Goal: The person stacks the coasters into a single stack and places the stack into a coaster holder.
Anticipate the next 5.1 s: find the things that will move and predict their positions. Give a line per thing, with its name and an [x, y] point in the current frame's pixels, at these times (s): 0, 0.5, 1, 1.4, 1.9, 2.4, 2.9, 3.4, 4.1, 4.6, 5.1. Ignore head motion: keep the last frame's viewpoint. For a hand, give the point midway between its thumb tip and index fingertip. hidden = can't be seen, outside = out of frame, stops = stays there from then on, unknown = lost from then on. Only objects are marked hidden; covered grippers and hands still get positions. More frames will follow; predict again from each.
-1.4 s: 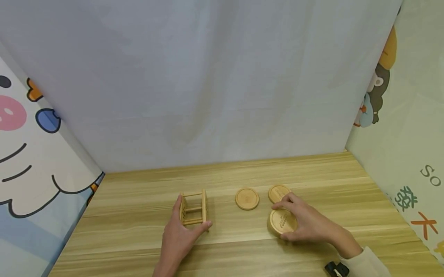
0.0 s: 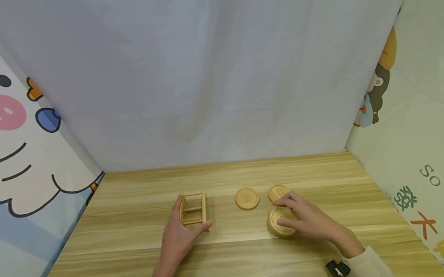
right hand: [270, 207] [278, 193] [279, 187] [278, 187] [276, 187] [274, 189] stops

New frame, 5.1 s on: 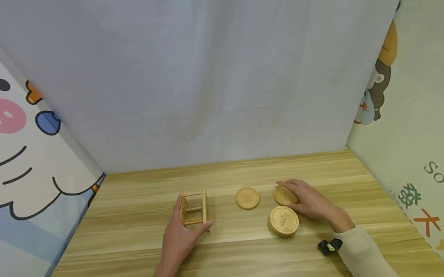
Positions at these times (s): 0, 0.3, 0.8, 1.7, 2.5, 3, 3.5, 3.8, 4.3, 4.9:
round wooden coaster: [286, 195] [289, 196] [291, 194] [294, 192] [298, 197] [298, 202] [297, 208] [294, 211] [290, 215] [287, 217]
right hand: [276, 190] [278, 190] [280, 189] [282, 186] [285, 192] [285, 197] [284, 203] [282, 206] [277, 209] [273, 211]

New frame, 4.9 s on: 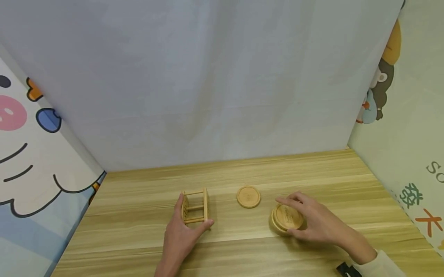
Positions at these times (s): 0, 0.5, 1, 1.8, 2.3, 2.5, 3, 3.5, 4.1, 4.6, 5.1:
right hand: [275, 211] [274, 212] [274, 212] [273, 211] [268, 204] [265, 204] [258, 201] [254, 199] [248, 196] [244, 195] [243, 195]

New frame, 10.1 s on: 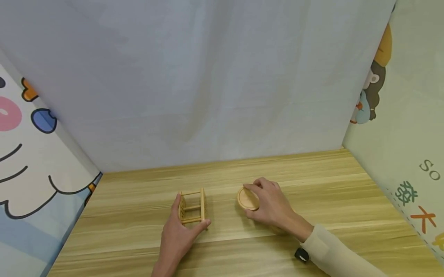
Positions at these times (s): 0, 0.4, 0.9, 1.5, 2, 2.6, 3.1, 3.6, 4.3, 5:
round wooden coaster: [248, 199] [250, 200] [255, 201] [263, 203] [269, 205] [277, 208] [283, 210] [285, 212] stops
right hand: [241, 194] [242, 196] [247, 196] [253, 198] [259, 200] [266, 202] [271, 205] [273, 207] [273, 209] [272, 210]

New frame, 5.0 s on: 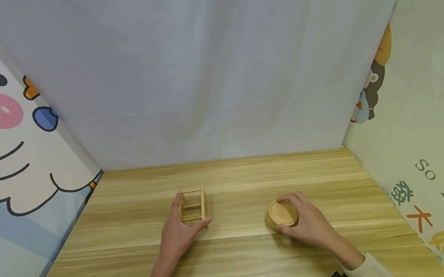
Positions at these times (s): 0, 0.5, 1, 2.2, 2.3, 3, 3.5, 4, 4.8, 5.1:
left hand: [193, 200] [192, 198] [188, 193] [252, 206] [252, 204] [254, 197] [259, 201] [264, 204] stops
right hand: [271, 209] [271, 209] [271, 209] [274, 212] [274, 212] [276, 215] [275, 215] [274, 214] [276, 218] [275, 219]

